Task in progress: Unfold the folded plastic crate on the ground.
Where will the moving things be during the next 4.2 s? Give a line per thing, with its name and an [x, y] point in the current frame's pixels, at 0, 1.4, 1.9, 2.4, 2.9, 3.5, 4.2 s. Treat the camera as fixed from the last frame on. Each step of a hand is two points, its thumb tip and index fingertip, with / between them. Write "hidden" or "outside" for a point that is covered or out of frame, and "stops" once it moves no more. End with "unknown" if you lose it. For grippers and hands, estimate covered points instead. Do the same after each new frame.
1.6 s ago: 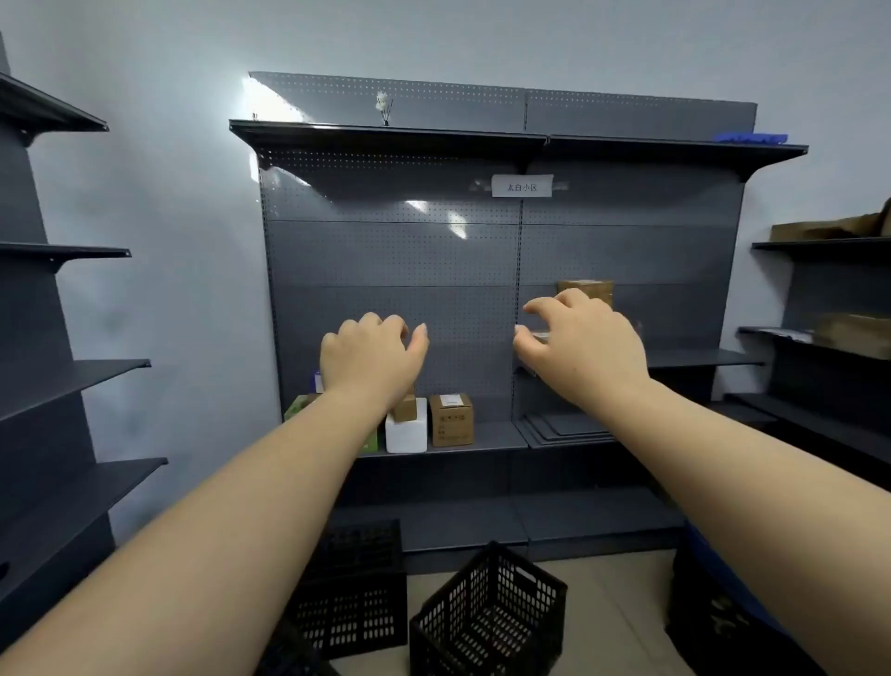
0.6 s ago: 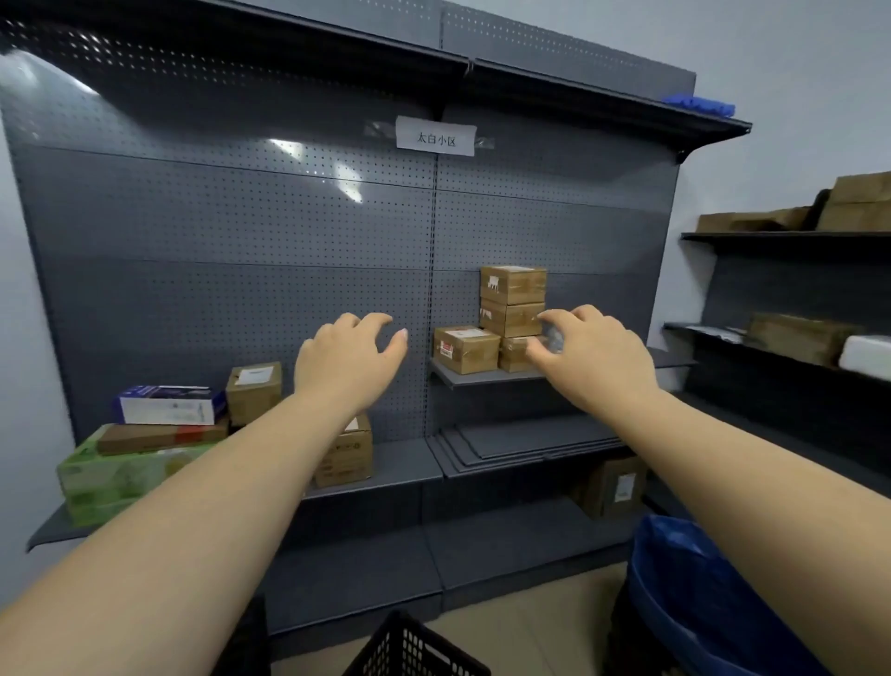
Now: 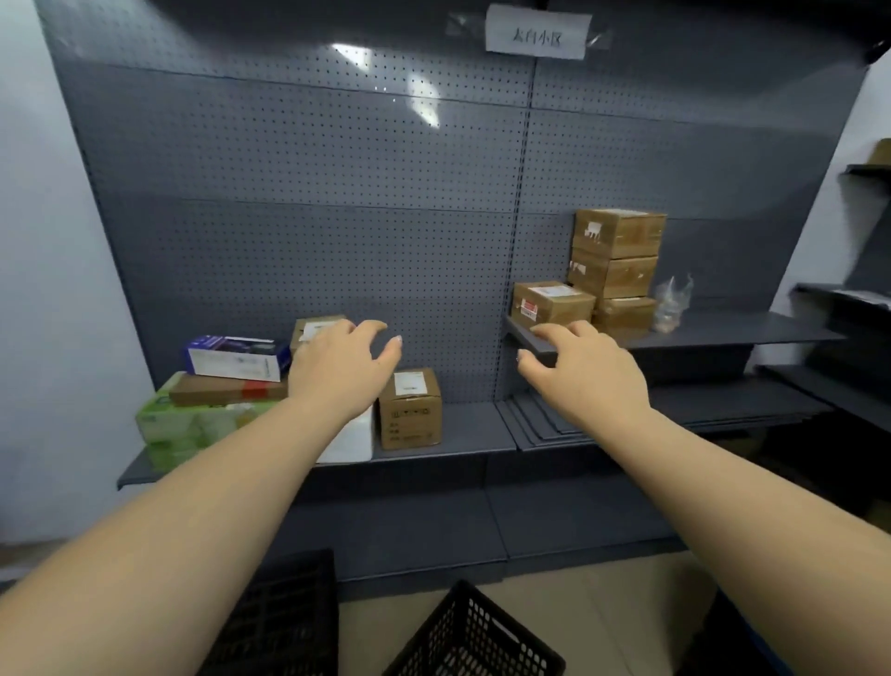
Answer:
left hand: [396, 333]/[380, 321] outside outside outside outside outside outside
right hand: [522, 344]/[535, 321] outside/[169, 654] outside outside outside outside outside

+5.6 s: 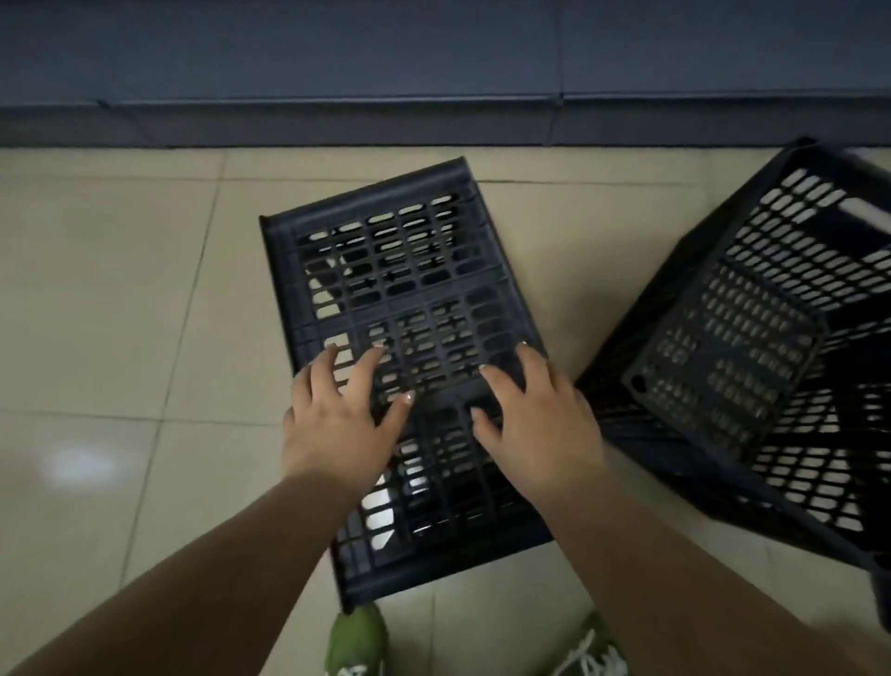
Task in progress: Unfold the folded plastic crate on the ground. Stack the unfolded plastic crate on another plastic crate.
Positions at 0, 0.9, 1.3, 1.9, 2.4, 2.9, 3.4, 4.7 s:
black plastic crate: [411, 383] [409, 360] [392, 402] [427, 440] [440, 428] [442, 429] [443, 430] hidden
left hand: [407, 388]/[375, 339] [360, 421]/[287, 338] [368, 395]/[327, 325] [333, 396]/[320, 332] [345, 398]/[324, 341] [364, 359]/[344, 309] [386, 362]/[359, 330] unknown
right hand: [474, 405]/[483, 361] [418, 463]/[434, 399] [417, 451]/[434, 386] [427, 452]/[456, 396] [474, 489]/[523, 443] [502, 476]/[572, 462] [537, 535]/[596, 482] unknown

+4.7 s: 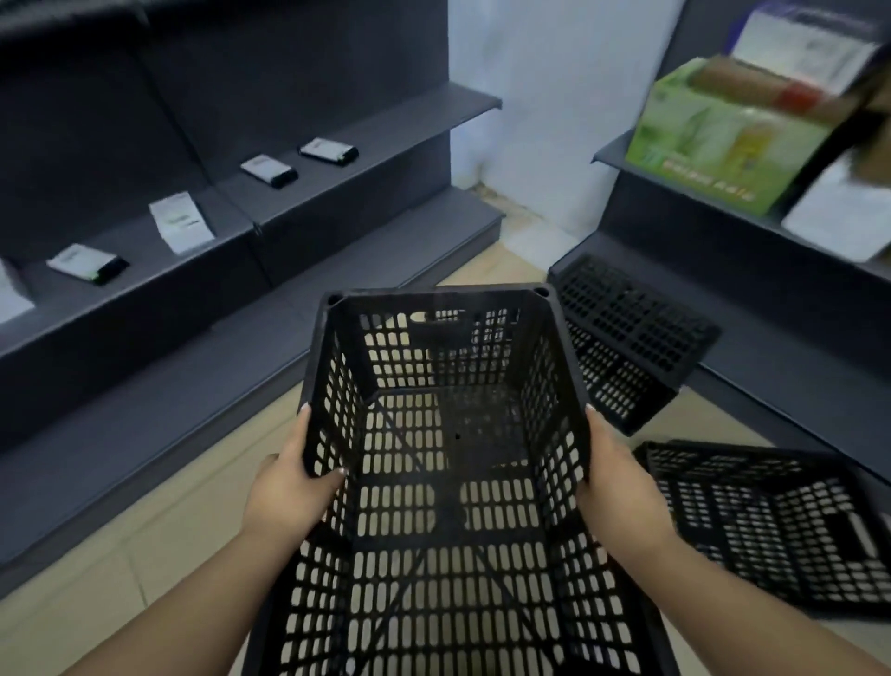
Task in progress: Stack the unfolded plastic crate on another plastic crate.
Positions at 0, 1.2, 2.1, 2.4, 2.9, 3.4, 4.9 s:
black plastic crate: [448, 495] outside outside outside outside outside outside
left hand: [347, 463]/[302, 397] [842, 300]/[860, 241] outside [875, 414]/outside [851, 420]/[889, 390] [842, 418]/[878, 389] [752, 430]/[768, 398]
right hand: [572, 469]/[591, 398] outside outside outside outside outside [752, 458]/[763, 473]

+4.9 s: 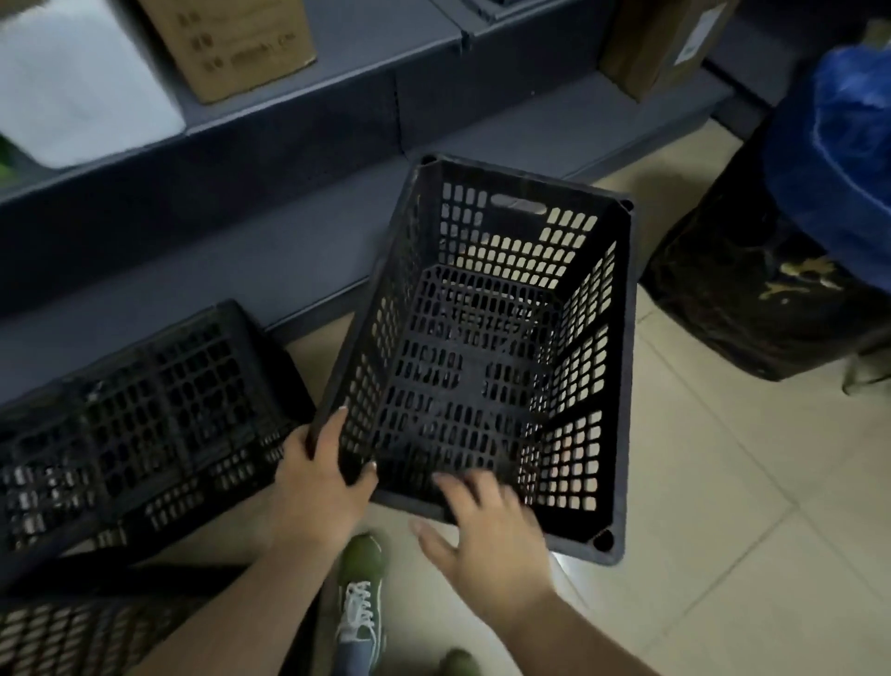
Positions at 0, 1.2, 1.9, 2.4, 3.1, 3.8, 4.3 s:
black plastic crate: [104, 624] [104, 624] [104, 624] [104, 624] outside outside hidden
black plastic crate: [480, 355] [527, 548] stops
left hand: [374, 459]/[336, 402] outside outside outside outside outside unknown
right hand: [417, 523]/[439, 489] outside outside [52, 661]/[22, 638] [129, 613]/[49, 621] outside unknown

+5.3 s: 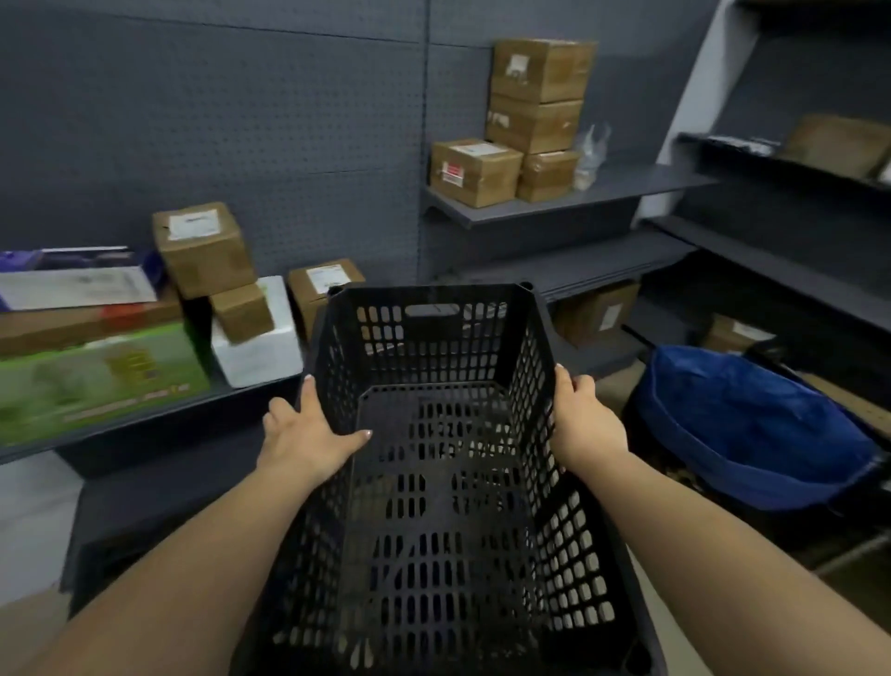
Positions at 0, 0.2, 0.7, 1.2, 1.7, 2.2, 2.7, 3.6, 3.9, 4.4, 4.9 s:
black plastic crate: [443, 481] [470, 468] [476, 446] [479, 455] [482, 454] [478, 445] [486, 449] [484, 456] [483, 452] [473, 441] [456, 437]
left hand: [371, 424]/[301, 374] [414, 401]/[361, 350] [433, 378]/[396, 334] [437, 400]/[404, 354] [436, 405]/[403, 359] [441, 435]/[411, 394] [450, 540]/[423, 508] [440, 542]/[409, 484] [439, 546]/[405, 460] [416, 537]/[392, 448] [352, 491]/[345, 435]
right hand: [562, 428]/[564, 361] [583, 435]/[597, 371] [579, 426]/[597, 372] [577, 429]/[586, 384] [581, 436]/[592, 394] [559, 498]/[581, 473] [531, 549]/[548, 534] [524, 575]/[550, 527] [526, 570]/[559, 512] [497, 552]/[545, 503] [423, 498]/[457, 474]

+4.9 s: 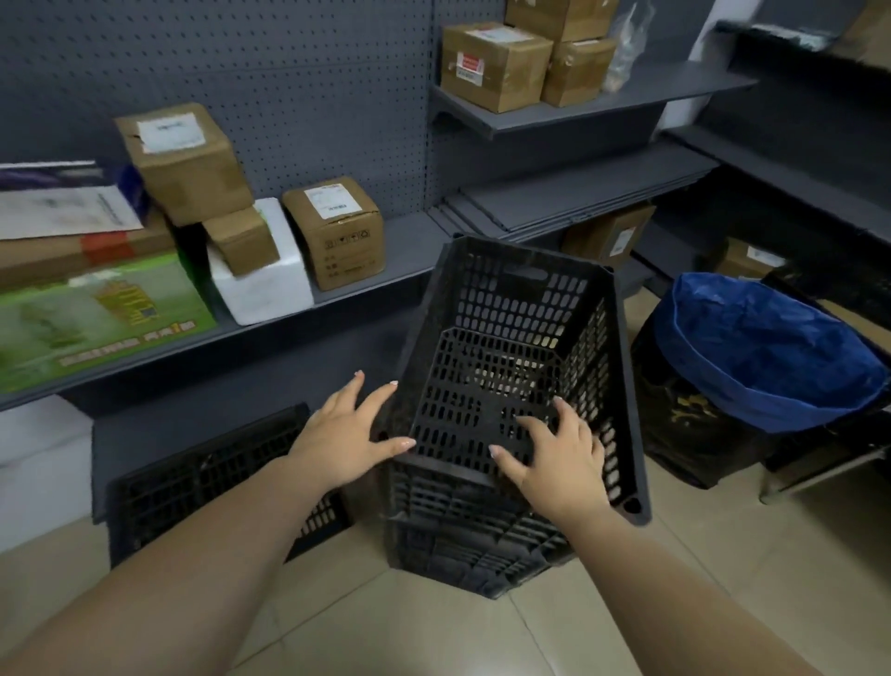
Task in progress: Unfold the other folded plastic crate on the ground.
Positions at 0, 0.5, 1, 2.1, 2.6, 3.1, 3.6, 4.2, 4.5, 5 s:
black plastic crate: [216, 488] [216, 488] [216, 488] [220, 490] [226, 489] [197, 546] [205, 582] [221, 579] [223, 573] [199, 583]
left hand: [413, 437]/[394, 377] [76, 457]/[42, 428] outside [193, 560]/[177, 526] [189, 569]/[181, 533] [162, 611]/[162, 581] [117, 598]/[113, 604] [162, 563]/[146, 538] [169, 569]/[146, 535] [150, 603]/[116, 572]
right hand: [491, 443]/[518, 416] [210, 420]/[216, 395] [88, 432]/[99, 415] [208, 562]/[212, 517] [237, 557]/[226, 525] [209, 562]/[193, 541] [223, 577]/[225, 542] [261, 593]/[274, 556] [268, 588]/[283, 550] [263, 571]/[277, 525]

